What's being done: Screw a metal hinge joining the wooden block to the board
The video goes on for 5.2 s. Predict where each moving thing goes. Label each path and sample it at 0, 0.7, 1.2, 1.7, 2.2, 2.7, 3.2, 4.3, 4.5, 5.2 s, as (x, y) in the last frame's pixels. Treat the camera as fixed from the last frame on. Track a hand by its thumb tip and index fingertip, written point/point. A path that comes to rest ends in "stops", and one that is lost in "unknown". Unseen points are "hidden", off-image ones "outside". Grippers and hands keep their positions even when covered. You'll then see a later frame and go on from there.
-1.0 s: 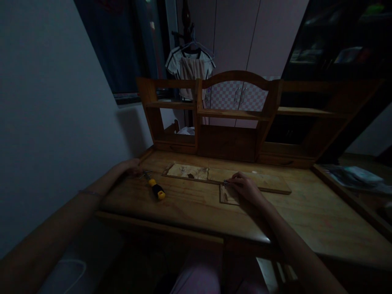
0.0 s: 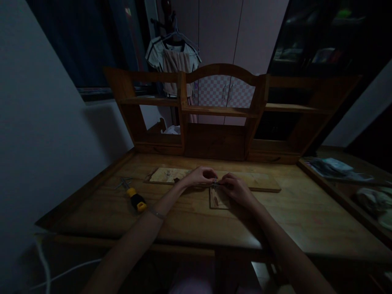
yellow and black screwdriver: (132, 194) (132, 194) (136, 170) (139, 148) (240, 137) (233, 148) (228, 151) (223, 151) stops
right hand: (222, 187)/(219, 185) (196, 172)/(194, 167) unknown

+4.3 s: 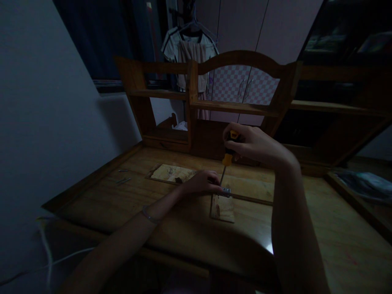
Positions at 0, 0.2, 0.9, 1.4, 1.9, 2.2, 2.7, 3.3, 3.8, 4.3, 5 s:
left hand: (224, 192)/(220, 187) (224, 191)/(220, 188) (225, 192)/(219, 187) (217, 170)/(220, 179) (218, 170)/(220, 180) (219, 172)/(220, 180) stops

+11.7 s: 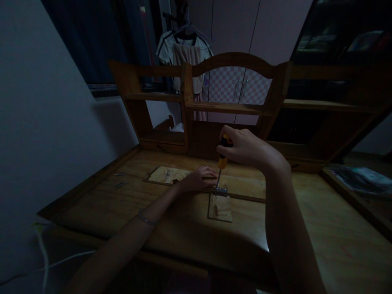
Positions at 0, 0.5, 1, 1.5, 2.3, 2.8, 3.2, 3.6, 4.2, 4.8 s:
left hand: (216, 184)/(218, 179) (211, 197)/(219, 178) (213, 195)/(218, 179) stops
right hand: (219, 147)/(223, 142) (220, 147)/(222, 141) (220, 144)/(222, 141) (219, 147)/(222, 142) (219, 145)/(223, 142) (220, 146)/(222, 140) (220, 147)/(222, 140) (221, 144)/(223, 139) (216, 142)/(217, 135) (217, 141)/(219, 136)

